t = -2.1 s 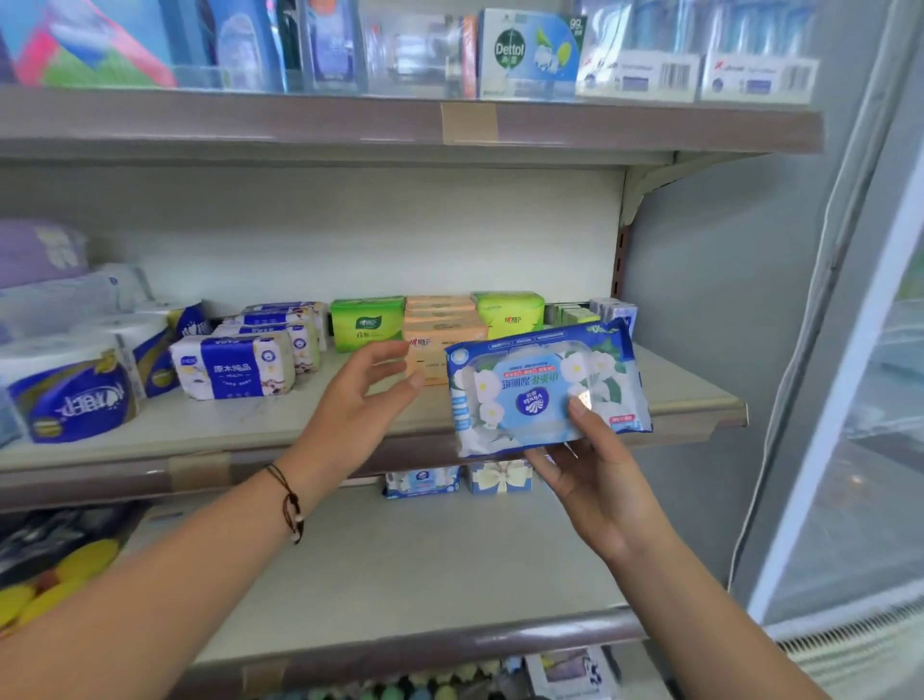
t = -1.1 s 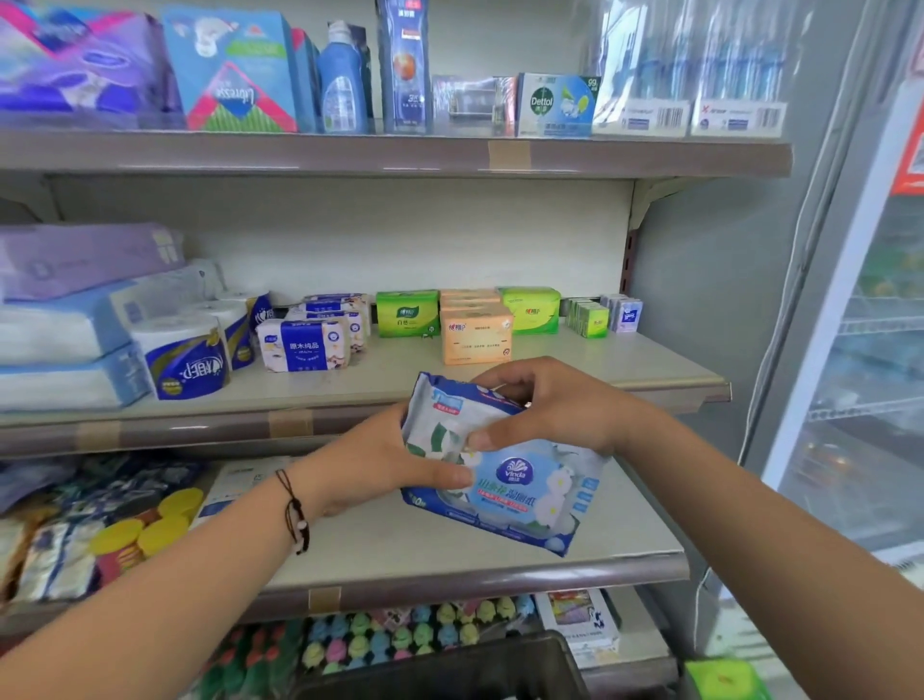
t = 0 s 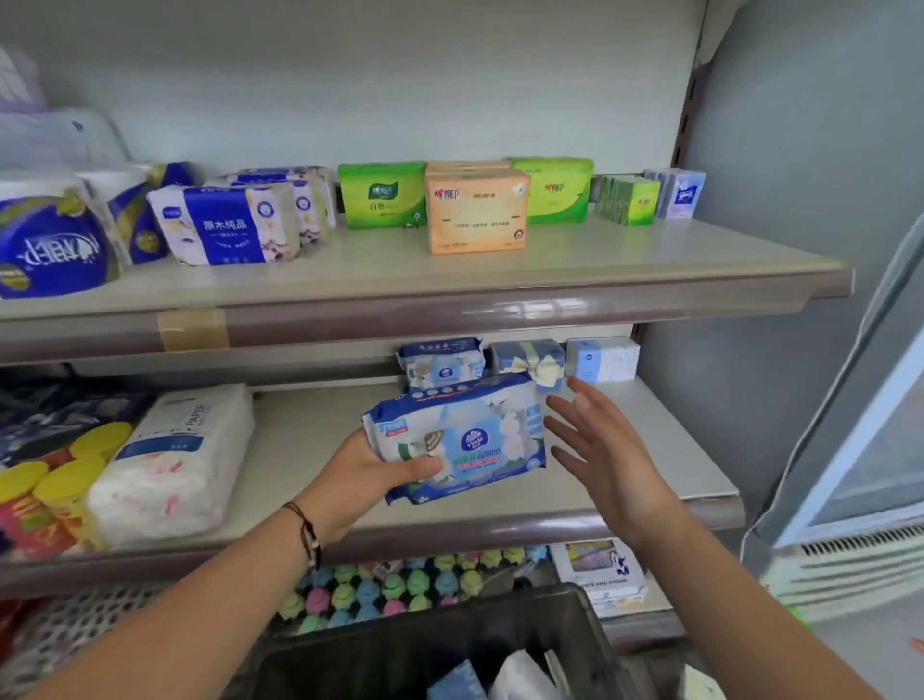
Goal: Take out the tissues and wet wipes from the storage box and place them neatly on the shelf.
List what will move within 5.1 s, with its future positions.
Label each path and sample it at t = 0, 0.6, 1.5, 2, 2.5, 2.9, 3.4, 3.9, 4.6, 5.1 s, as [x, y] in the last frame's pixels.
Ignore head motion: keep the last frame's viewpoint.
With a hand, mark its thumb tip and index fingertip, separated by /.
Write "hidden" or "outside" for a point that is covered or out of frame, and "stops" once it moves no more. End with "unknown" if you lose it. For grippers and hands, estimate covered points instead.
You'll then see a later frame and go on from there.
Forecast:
blue floral wet wipes pack: [459, 440] [448, 404] [443, 385] stops
light blue and white patterned tissue pack: hidden hidden hidden hidden outside outside outside outside [532, 699] outside
pastel lavender Tempo pocket tissue pack: hidden hidden hidden hidden outside outside outside outside outside [522, 691]
left hand: [440, 469]/[435, 428] [440, 417]/[433, 392] [433, 401]/[423, 377] [434, 433]/[391, 389] [413, 664]/[384, 566] outside outside outside outside/[469, 695] outside
right hand: [572, 403]/[563, 373] [518, 405]/[525, 377] [492, 412]/[495, 386] [481, 434]/[489, 403] [478, 599]/[486, 527] outside/[482, 699] outside outside/[550, 685] outside outside

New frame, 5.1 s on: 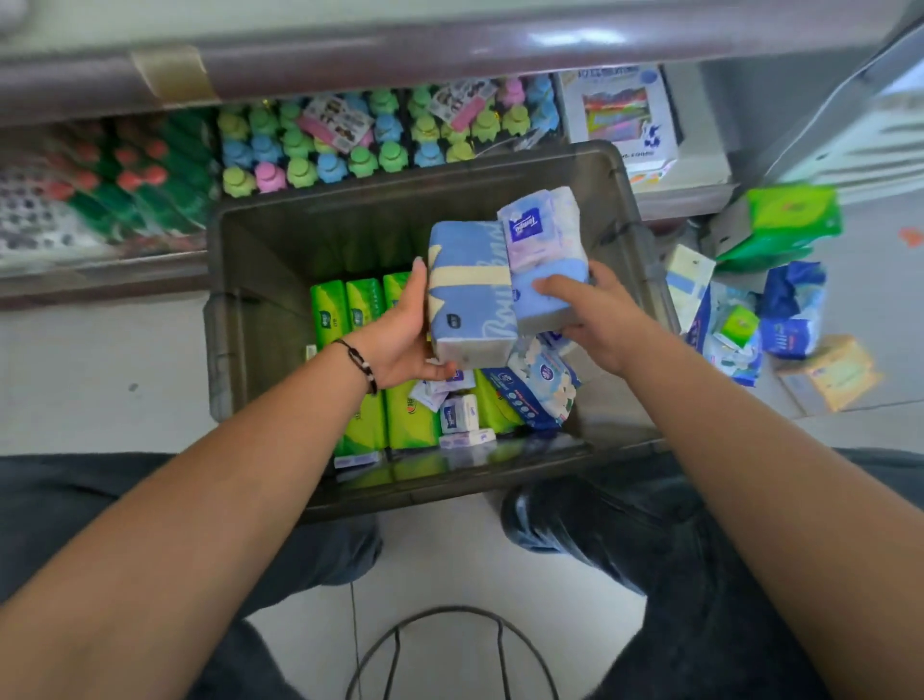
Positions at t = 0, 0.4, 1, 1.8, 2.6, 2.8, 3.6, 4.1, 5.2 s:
blue tissue pack with cream bow print: [472, 289] [454, 327] [387, 352] [252, 147] hidden hidden hidden outside outside
light blue and white patterned tissue pack: [549, 267] [551, 278] [588, 318] outside hidden hidden hidden hidden outside
pastel lavender Tempo pocket tissue pack: [530, 229] [508, 250] [494, 271] [480, 292] [480, 292] [480, 292] [480, 292] [480, 292] hidden
left hand: [425, 264]/[477, 297] [410, 321]/[472, 346] [387, 369]/[362, 340] [154, 120]/[162, 93] unknown
right hand: [536, 284]/[557, 269] [507, 329]/[560, 289] [563, 341]/[615, 323] outside unknown

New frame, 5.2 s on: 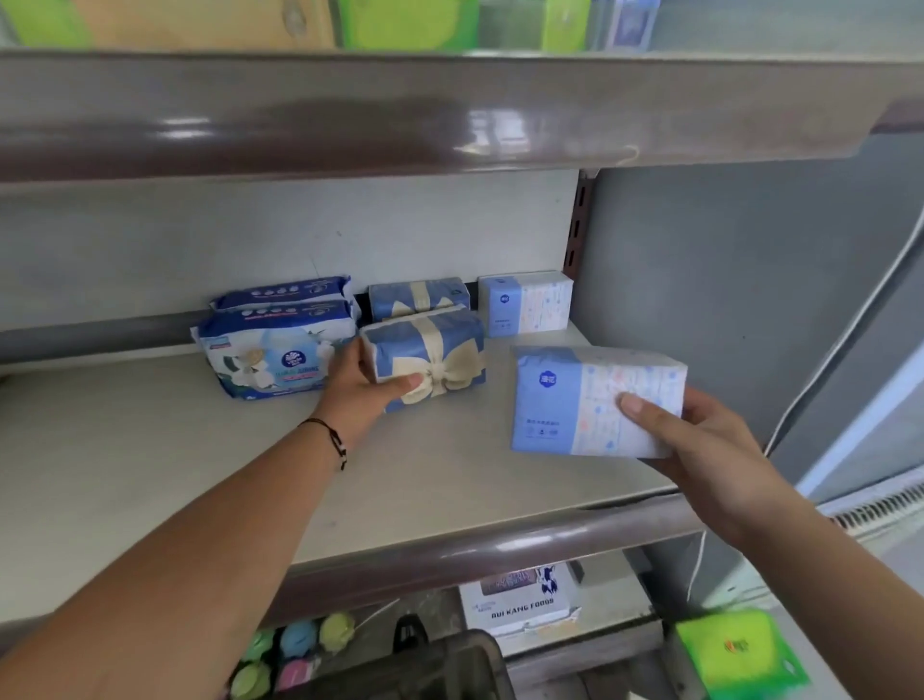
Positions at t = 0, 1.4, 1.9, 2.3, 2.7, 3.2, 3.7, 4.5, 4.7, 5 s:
light blue and white patterned tissue pack: [598, 403] [587, 419] [590, 401] [573, 347] [551, 333] [532, 329] [552, 325] [526, 340] stops
left hand: [429, 375]/[393, 350] [566, 387]/[556, 335] [591, 407]/[584, 353] [571, 356]/[558, 303] [552, 340]/[542, 292] [534, 326]/[523, 298] [553, 343]/[546, 286] outside/[307, 653] outside outside
right hand: [631, 405]/[615, 385] [623, 419]/[617, 382] [618, 396]/[625, 358] [614, 376]/[671, 324] [600, 382]/[647, 330] [579, 372]/[622, 317] [597, 390]/[640, 327] outside/[453, 605] outside outside

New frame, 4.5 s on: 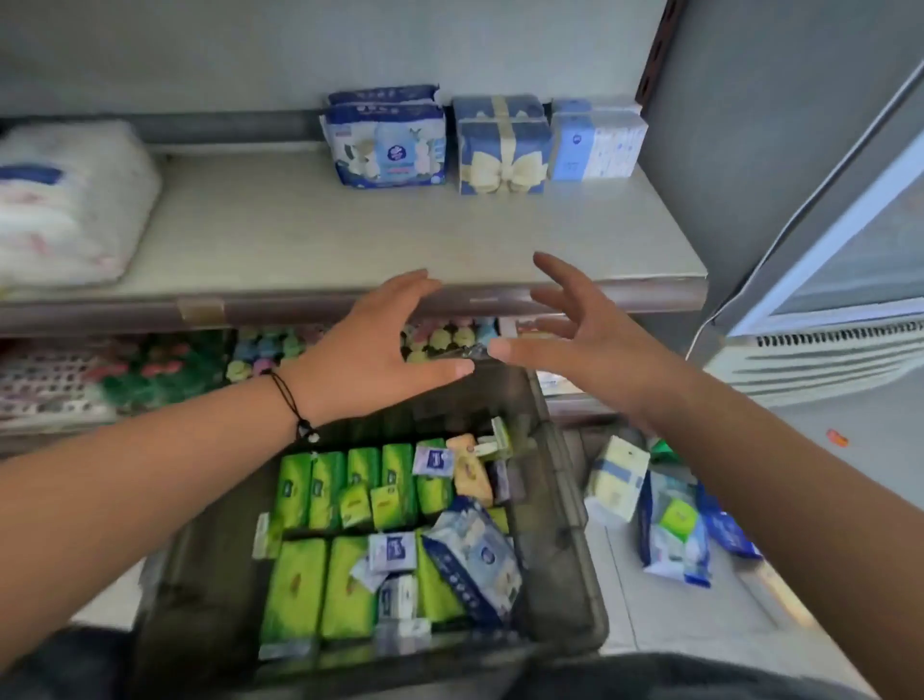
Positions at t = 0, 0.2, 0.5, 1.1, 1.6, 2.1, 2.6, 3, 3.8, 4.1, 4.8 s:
small green pocket tissue pack: [355, 505] [355, 505] [355, 505] [355, 505] [354, 506] [359, 505] [351, 463] [312, 316] hidden hidden outside
small green pocket tissue pack: [385, 507] [385, 507] [385, 507] [385, 507] [379, 507] [381, 504] [376, 458] [343, 316] hidden hidden hidden
left hand: [468, 362]/[444, 274] [406, 465]/[383, 381] [357, 533]/[332, 464] [343, 544]/[331, 491] [361, 510]/[342, 487] [371, 516]/[349, 494] [348, 491]/[345, 466] [316, 369]/[310, 313] unknown
right hand: [497, 348]/[529, 248] [404, 448]/[448, 356] [364, 524]/[417, 437] [403, 525]/[426, 471] [377, 508]/[398, 499] [372, 512]/[392, 510] [376, 471]/[382, 449] [374, 323]/[392, 286] unknown

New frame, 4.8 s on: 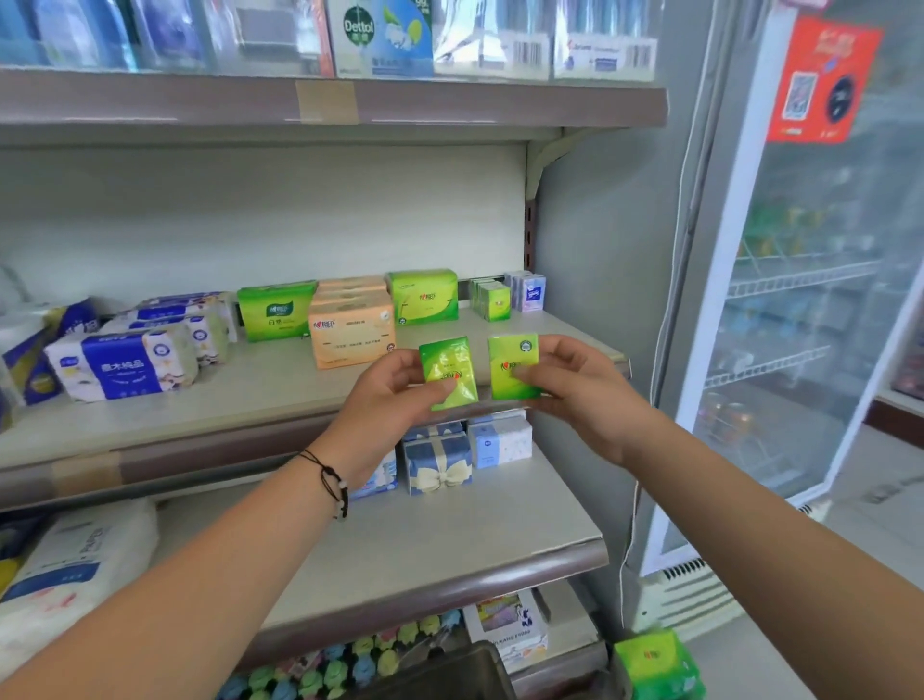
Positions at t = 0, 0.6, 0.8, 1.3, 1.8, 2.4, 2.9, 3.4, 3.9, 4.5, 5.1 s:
small green pocket tissue pack: [449, 372] [473, 328] [477, 319] [472, 321] [476, 317] [461, 313] [446, 322] [474, 333] [463, 319] [513, 322] [509, 316]
small green pocket tissue pack: [514, 365] [509, 312] [505, 309] [501, 309] [501, 306] [492, 294] stops
left hand: [452, 381]/[443, 363] [477, 333]/[467, 324] [480, 325]/[469, 315] [477, 327]/[467, 316] [481, 324]/[471, 311] [465, 319]/[451, 305] [450, 333]/[443, 318] [460, 337]/[444, 309] [453, 333]/[448, 320] [460, 328]/[432, 294] [480, 327]/[456, 296]
right hand: [515, 374]/[513, 353] [512, 323]/[515, 310] [510, 319]/[513, 306] [506, 318]/[510, 313] [517, 313]/[518, 318] [524, 310]/[523, 311] [467, 332]/[468, 317] [473, 326]/[465, 306] [476, 325]/[482, 312] [519, 326]/[523, 319] [513, 321]/[517, 316]

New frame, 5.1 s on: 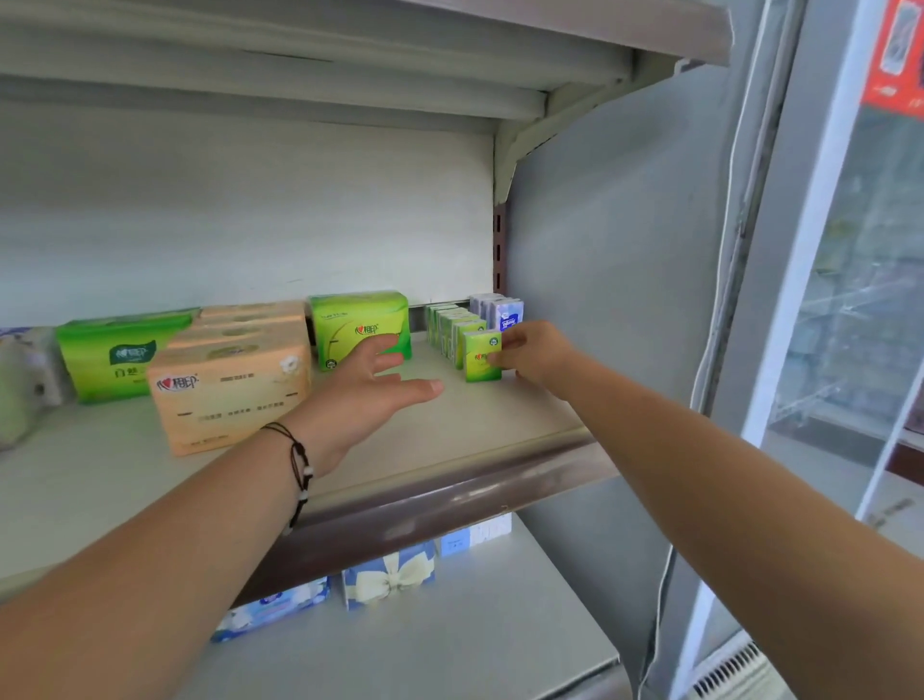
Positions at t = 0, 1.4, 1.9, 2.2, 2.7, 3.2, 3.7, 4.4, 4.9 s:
left hand: [443, 380]/[404, 330] [446, 365]/[408, 309] unknown
right hand: [486, 362]/[492, 355] [486, 338]/[511, 327] [428, 520]/[461, 359] unknown

